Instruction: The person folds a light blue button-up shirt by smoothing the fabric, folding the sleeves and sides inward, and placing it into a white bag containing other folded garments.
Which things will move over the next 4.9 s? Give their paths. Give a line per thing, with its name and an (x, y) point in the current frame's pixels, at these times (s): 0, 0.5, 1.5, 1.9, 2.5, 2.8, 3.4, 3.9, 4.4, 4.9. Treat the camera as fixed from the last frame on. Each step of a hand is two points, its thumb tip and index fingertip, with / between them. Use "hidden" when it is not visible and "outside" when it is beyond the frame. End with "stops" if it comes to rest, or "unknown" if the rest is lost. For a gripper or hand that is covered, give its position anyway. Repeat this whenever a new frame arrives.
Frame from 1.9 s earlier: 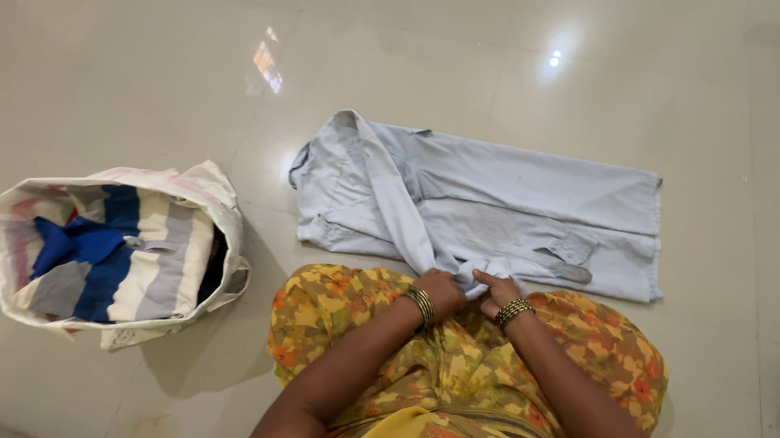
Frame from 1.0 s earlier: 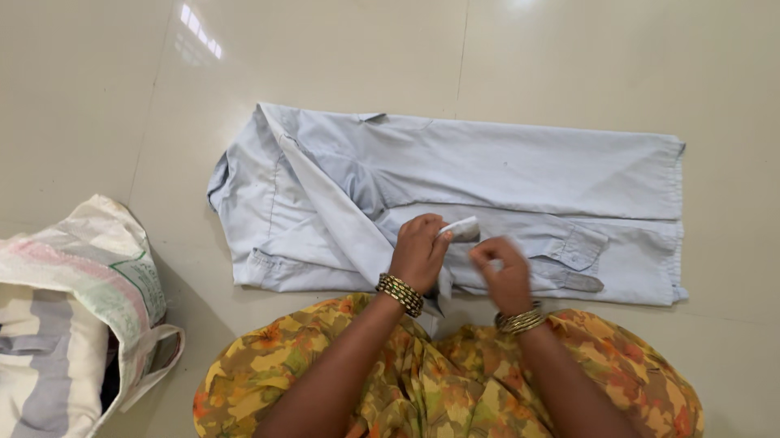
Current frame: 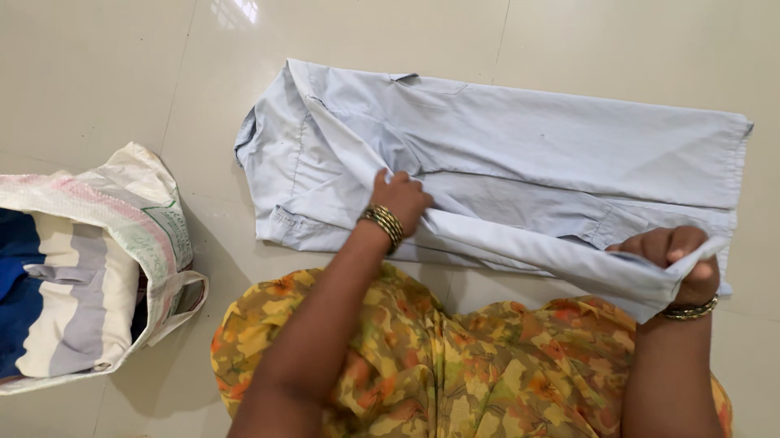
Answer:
light blue button-up shirt: (487, 180) (484, 180) (484, 185) (482, 181) (485, 173) (480, 177) (479, 181) (472, 171) (477, 171) (480, 173)
left hand: (415, 213)/(426, 205) (332, 163)/(336, 158) (333, 96)/(326, 87) (303, 99)/(280, 128) (281, 78)/(280, 86) (288, 85)/(278, 80) (401, 174)/(402, 170) (471, 155)/(464, 134) (442, 149)/(415, 119) (488, 127)/(470, 89)
right hand: (709, 276)/(675, 267) (643, 325)/(629, 329) (659, 178)/(675, 159) (648, 182)/(652, 171) (646, 173)/(654, 152) (632, 182)/(641, 159) (637, 183)/(649, 161) (550, 155)/(551, 148) (538, 157)/(564, 132) (465, 130)/(472, 95)

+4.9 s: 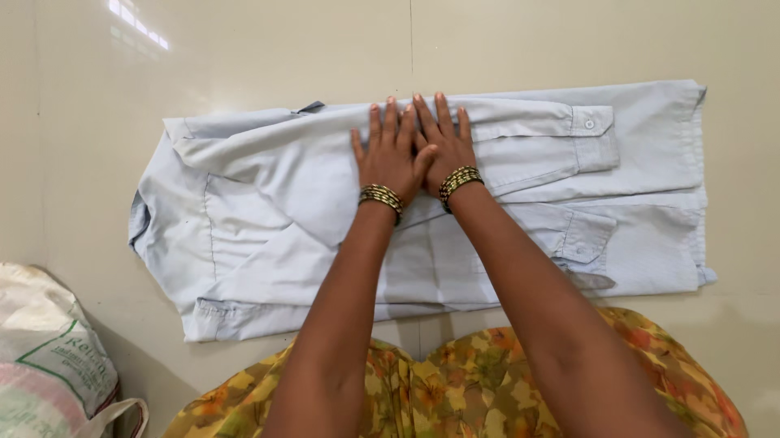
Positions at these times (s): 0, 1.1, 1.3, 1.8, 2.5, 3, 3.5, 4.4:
left hand: (433, 147)/(405, 106) (390, 175)/(367, 139) (353, 168)/(323, 136) (244, 154)/(209, 129) (349, 210)/(319, 180) (343, 206)/(317, 177) (408, 217)/(388, 181) (419, 174)/(393, 138)
right hand: (412, 148)/(411, 108) (400, 176)/(412, 139) (394, 182)/(403, 148) (399, 183)/(406, 149) (433, 204)/(446, 168) (532, 195)/(559, 161) (485, 191)/(506, 152) (440, 164)/(451, 124)

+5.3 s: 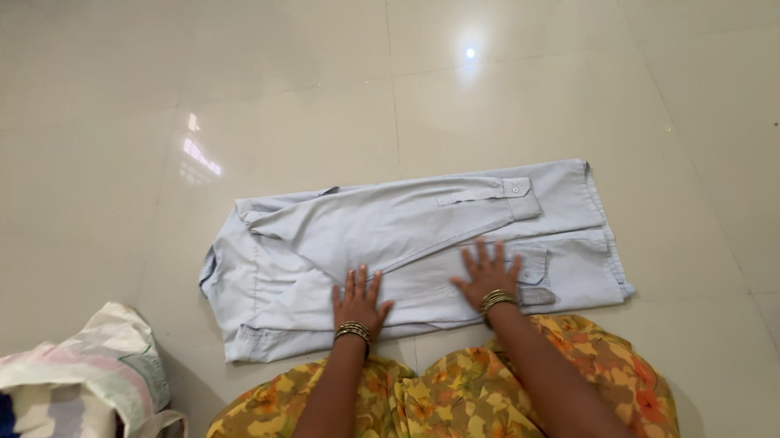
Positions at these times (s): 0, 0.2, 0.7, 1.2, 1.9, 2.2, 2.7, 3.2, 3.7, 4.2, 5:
light blue button-up shirt: (417, 258) (417, 258) (412, 255) (419, 264) (406, 261) (406, 261) (406, 261) (406, 261) (408, 263) (421, 264) (391, 260)
left hand: (392, 301)/(378, 269) (376, 308)/(363, 277) (361, 299)/(354, 274) (344, 281)/(348, 278) (346, 244)/(312, 231) (352, 238)/(324, 215) (306, 254)/(284, 240) (467, 285)/(458, 251) (507, 234)/(499, 206) (512, 235)/(504, 218) (503, 241)/(507, 226)
right hand: (451, 277)/(464, 246) (499, 270)/(514, 240) (499, 263)/(515, 236) (484, 252)/(500, 229) (428, 238)/(448, 213) (381, 238)/(388, 210) (518, 225)/(538, 200) (561, 249)/(611, 235) (505, 268)/(515, 250) (515, 254)/(538, 228) (521, 239)/(525, 229)

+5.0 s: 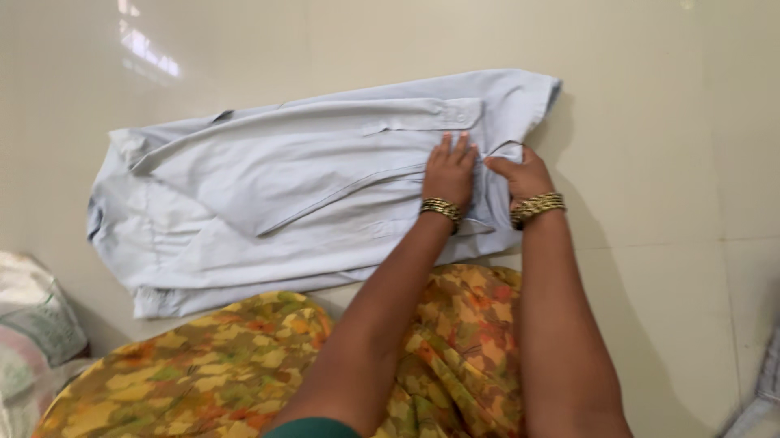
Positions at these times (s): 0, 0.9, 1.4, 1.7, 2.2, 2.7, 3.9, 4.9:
light blue button-up shirt: (323, 195) (286, 206) (296, 199) (298, 198) (299, 201) (311, 206) (313, 205) (300, 214)
left hand: (469, 165)/(475, 146) (302, 168)/(345, 156) (362, 215)/(323, 208) (364, 223)/(339, 209) (362, 236)/(356, 236) (378, 260)/(370, 253) (416, 272)/(423, 271) (381, 250)/(368, 249)
right hand: (488, 161)/(495, 149) (331, 251)/(331, 214) (453, 254)/(478, 207) (460, 222)/(471, 206) (471, 218)/(469, 214) (496, 221)/(494, 215) (475, 167)/(470, 164) (465, 258)/(474, 254)

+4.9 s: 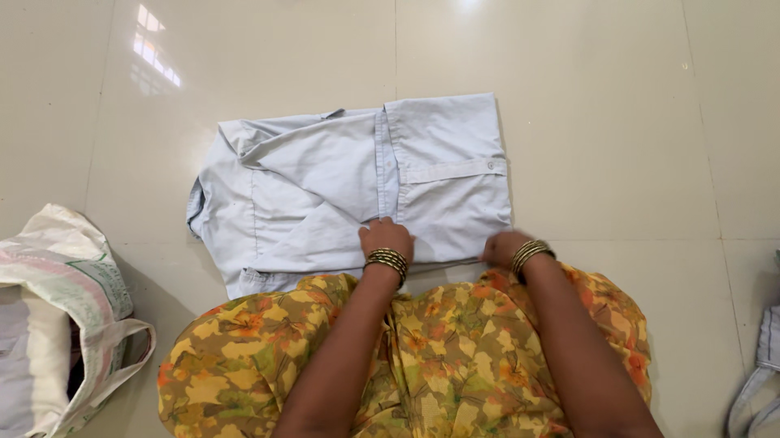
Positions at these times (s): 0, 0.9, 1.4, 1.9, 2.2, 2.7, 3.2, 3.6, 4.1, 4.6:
light blue button-up shirt: (356, 192) (359, 187) (366, 181) (365, 183) (371, 180) (356, 187) stops
left hand: (418, 236)/(403, 235) (512, 264)/(514, 250) (524, 254)/(520, 251) (533, 259)/(524, 258) (517, 260)/(518, 257) (429, 219)/(421, 186) (423, 191)/(399, 167) (422, 152)/(424, 123) (407, 144)/(383, 113) (428, 230)/(417, 193)
right hand: (487, 252)/(493, 251) (491, 186)/(506, 192) (499, 169)/(497, 167) (500, 171)/(501, 172) (523, 165)/(523, 168) (431, 217)/(440, 187) (484, 173)/(509, 158) (425, 164)/(419, 134) (464, 136)/(490, 110) (426, 223)/(436, 193)

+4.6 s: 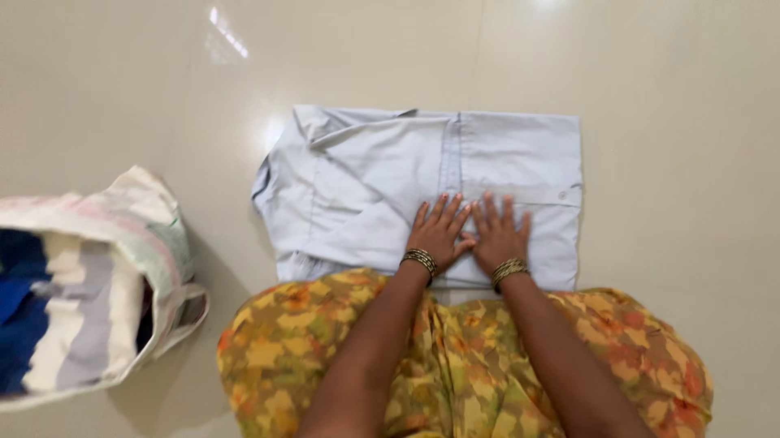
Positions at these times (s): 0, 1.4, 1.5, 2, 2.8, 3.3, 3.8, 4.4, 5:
light blue button-up shirt: (424, 198) (451, 197) (441, 201) (450, 187) (468, 203) (464, 201) (448, 204) (456, 217) (458, 211)
left hand: (473, 237)/(467, 200) (362, 202)/(357, 202) (367, 207)/(360, 202) (445, 270)/(438, 251) (442, 256)/(436, 243) (416, 241)/(396, 234) (388, 242)/(369, 233) (382, 230)/(363, 215) (446, 228)/(422, 195)
right hand: (470, 231)/(483, 202) (430, 197)/(440, 172) (421, 229)/(431, 204) (510, 258)/(511, 226) (538, 254)/(538, 231) (542, 237)/(555, 237) (533, 238)/(546, 232) (541, 253)/(561, 234) (476, 228)/(495, 199)

